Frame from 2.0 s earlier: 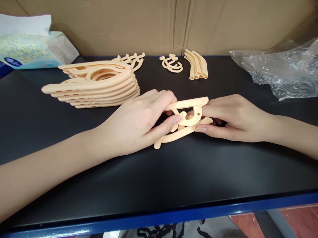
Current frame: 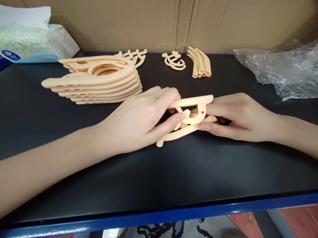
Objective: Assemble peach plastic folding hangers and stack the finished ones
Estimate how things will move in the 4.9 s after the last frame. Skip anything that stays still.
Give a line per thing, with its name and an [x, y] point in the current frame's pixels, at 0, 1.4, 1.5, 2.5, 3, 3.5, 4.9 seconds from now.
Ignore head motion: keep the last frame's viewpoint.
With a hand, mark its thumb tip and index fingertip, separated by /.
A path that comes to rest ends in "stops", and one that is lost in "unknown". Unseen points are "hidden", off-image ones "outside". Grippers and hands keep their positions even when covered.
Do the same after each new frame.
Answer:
left hand: [186, 116]/[175, 115] [185, 116]/[174, 115] [185, 115]/[174, 114] [185, 112]/[177, 111] [189, 128]/[175, 113] [185, 127]/[175, 115] [189, 126]/[176, 115]
right hand: [199, 129]/[206, 127] [198, 128]/[213, 128] [199, 127]/[215, 128] [201, 125]/[203, 124] [201, 123]/[203, 125] [198, 126]/[200, 126] [202, 121]/[208, 127]

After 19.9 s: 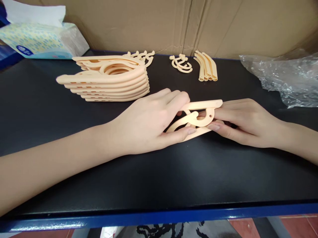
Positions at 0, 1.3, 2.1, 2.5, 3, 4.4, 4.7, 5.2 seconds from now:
left hand: [193, 129]/[183, 116] [194, 128]/[183, 118] [194, 129]/[182, 116] [194, 129]/[181, 115] [194, 128]/[182, 116] [190, 126]/[178, 117] [189, 124]/[181, 115] [200, 141]/[194, 111]
right hand: [208, 126]/[213, 130] [210, 127]/[216, 131] [208, 126]/[214, 130] [208, 126]/[214, 131] [209, 127]/[214, 131] [210, 132]/[209, 125] [208, 135]/[211, 126] [210, 137]/[218, 126]

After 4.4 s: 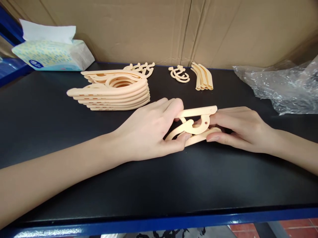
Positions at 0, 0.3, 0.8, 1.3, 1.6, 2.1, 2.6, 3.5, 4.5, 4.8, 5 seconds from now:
peach plastic folding hanger: [189, 127] [189, 127] [193, 131] [194, 118] [195, 121] [206, 128] [211, 134] [211, 120] [214, 113] [211, 121] [212, 124]
left hand: [188, 134]/[176, 125] [186, 131]/[179, 123] [197, 147]/[191, 120] [188, 118]/[177, 123] [190, 129]/[186, 131] [194, 128]/[191, 103] [186, 122]/[194, 110] [186, 124]/[178, 122] [188, 135]/[194, 125] [187, 131]/[178, 120] [192, 137]/[200, 106]
right hand: [205, 139]/[205, 133] [204, 142]/[207, 133] [206, 144]/[213, 134] [214, 112]/[212, 108] [214, 103]/[206, 94] [210, 116]/[202, 75] [208, 117]/[194, 86] [209, 122]/[197, 89] [219, 94]/[214, 80] [211, 112]/[200, 100] [215, 115]/[200, 102]

